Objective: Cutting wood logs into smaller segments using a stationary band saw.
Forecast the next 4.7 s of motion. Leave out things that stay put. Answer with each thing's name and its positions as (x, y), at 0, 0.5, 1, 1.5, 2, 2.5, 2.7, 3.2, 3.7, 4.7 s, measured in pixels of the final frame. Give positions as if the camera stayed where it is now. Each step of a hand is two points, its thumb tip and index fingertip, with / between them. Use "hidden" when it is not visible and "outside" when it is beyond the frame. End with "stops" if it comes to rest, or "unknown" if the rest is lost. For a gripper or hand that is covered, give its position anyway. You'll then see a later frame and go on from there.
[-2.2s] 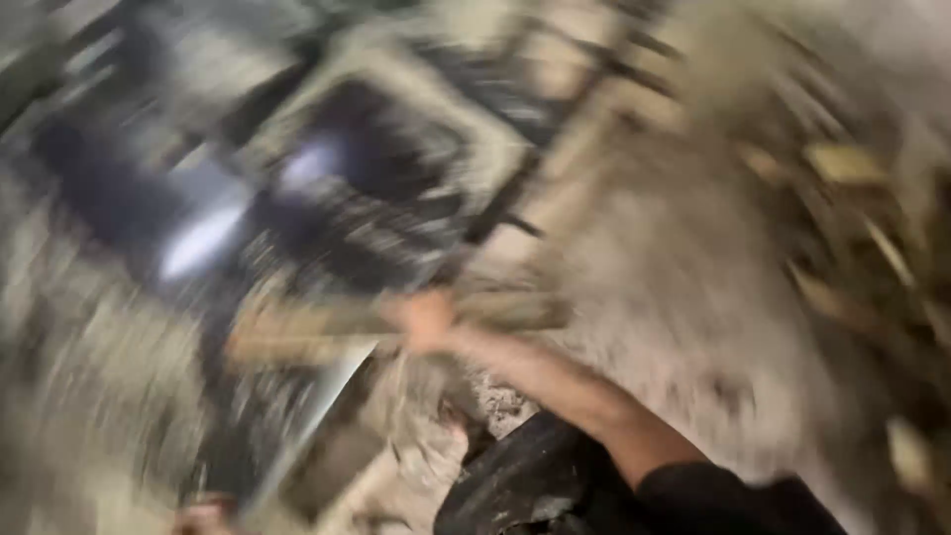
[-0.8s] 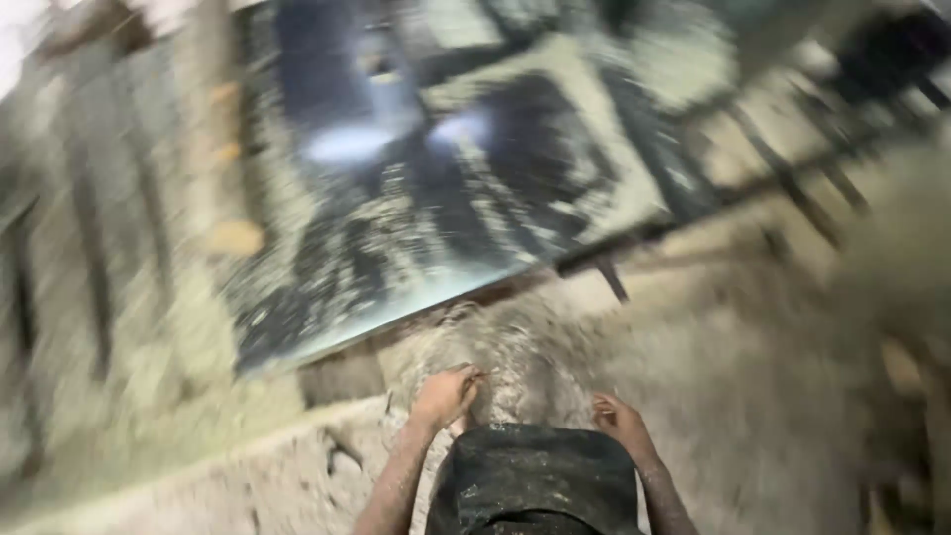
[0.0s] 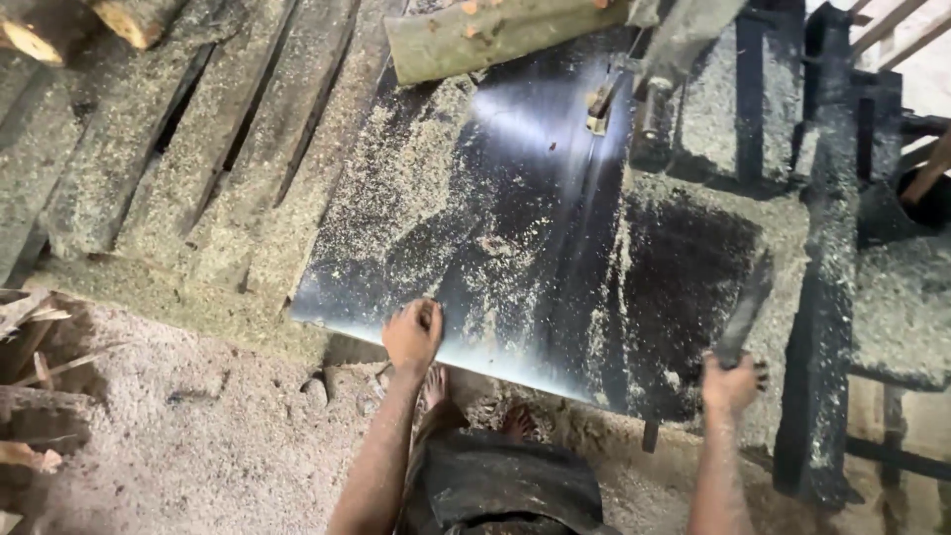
dark flat metal blade: (741, 317) (535, 232) (521, 124) (518, 115) (502, 155) (457, 178) (431, 195) (493, 229) (705, 340) (729, 335)
straight greenish log with orange spots: (498, 33) (498, 33) (485, 59) (476, 74) (469, 119) (410, 168) (381, 174) (355, 61) (375, 77) (375, 77)
left hand: (438, 307)/(432, 310) (405, 186)/(398, 188) (457, 42)/(425, 61) (447, 57)/(419, 67) (427, 100)/(410, 106) (374, 240)/(338, 188) (374, 284)/(348, 236) (389, 158)/(374, 129) (424, 336)/(411, 306) (406, 287)/(379, 261)
right hand: (708, 351)/(729, 355) (538, 256)/(532, 260) (527, 144)/(522, 151) (519, 134)/(519, 140) (501, 175)/(500, 181) (459, 200)/(458, 205) (444, 228)/(445, 226) (498, 277)/(500, 265) (693, 374)/(715, 368) (647, 357)/(652, 353)

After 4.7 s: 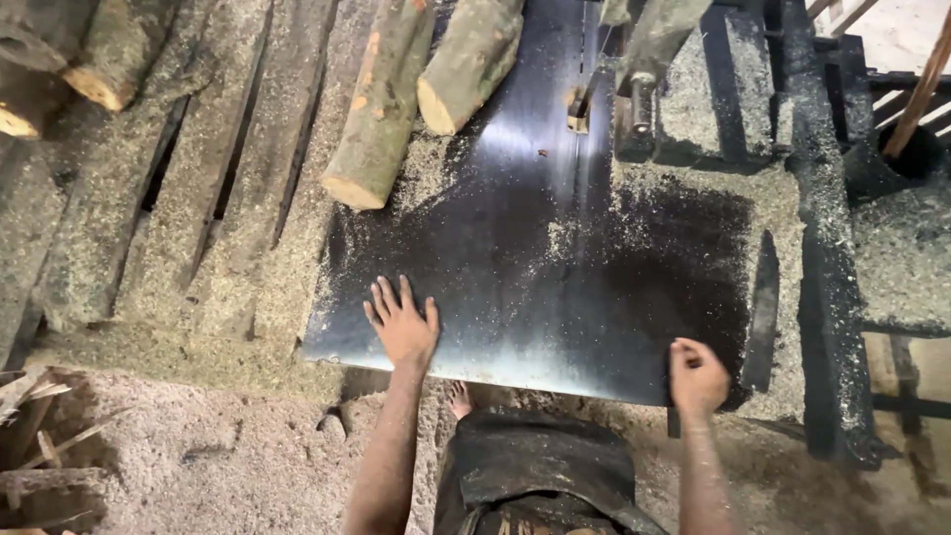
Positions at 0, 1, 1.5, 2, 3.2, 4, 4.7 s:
dark flat metal blade: (762, 312) (484, 258) (754, 293) (750, 312) stops
left hand: (429, 299)/(400, 277) (423, 303)/(405, 282) (450, 326)/(435, 306) (440, 324)/(433, 313) stops
right hand: (680, 344)/(685, 340) (516, 288)/(505, 267) (738, 336)/(766, 329) (660, 347)/(664, 343) stops

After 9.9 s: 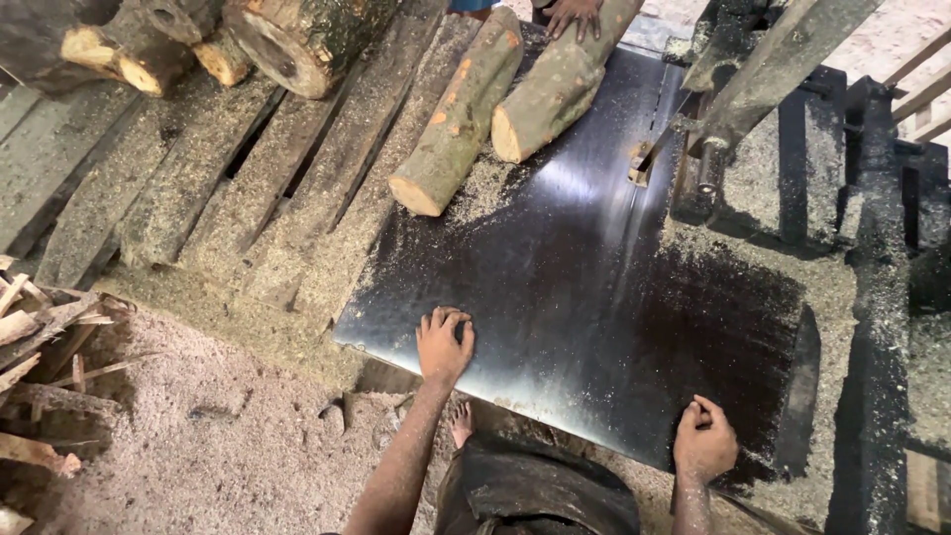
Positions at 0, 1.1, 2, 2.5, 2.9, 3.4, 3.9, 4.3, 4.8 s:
left hand: (468, 325)/(465, 319) (467, 318)/(465, 313) (466, 317)/(464, 313) (487, 346)/(485, 341) (488, 347)/(485, 343) (490, 334)/(477, 341) stops

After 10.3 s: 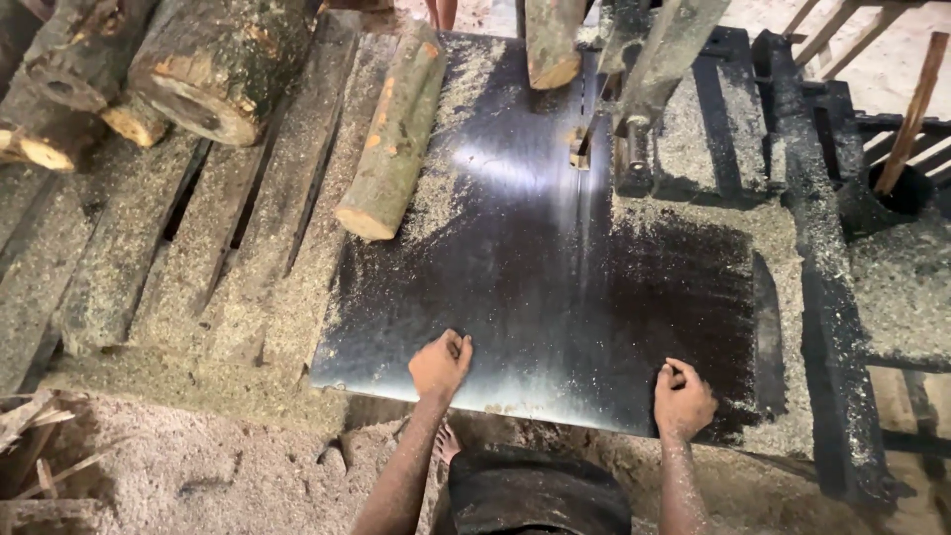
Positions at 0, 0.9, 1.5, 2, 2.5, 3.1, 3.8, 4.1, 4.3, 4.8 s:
bent knotty greenish log: (554, 30) (554, 30) (554, 30) (554, 30) (609, 148) (622, 170) (629, 221) (640, 258) (604, 277) (549, 178)
thin orange-faced wood slab: hidden hidden hidden hidden hidden hidden (608, 237) (611, 269) (614, 288) (614, 296)
left hand: (468, 339)/(456, 348) (478, 341)/(469, 353) (476, 340)/(467, 357) (492, 327)/(475, 329) (572, 197)/(527, 172) (594, 240)/(541, 208) (589, 309)/(528, 271) (579, 370)/(516, 326) (554, 433)/(496, 394) (522, 321)/(473, 279)
right hand: (665, 368)/(670, 361) (662, 346)/(669, 338) (665, 349)/(673, 340) (641, 334)/(649, 328) (565, 198)/(578, 204) (568, 244)/(590, 233) (562, 311)/(581, 291) (559, 380)/(592, 341) (573, 395)/(626, 344) (519, 288)/(547, 261)

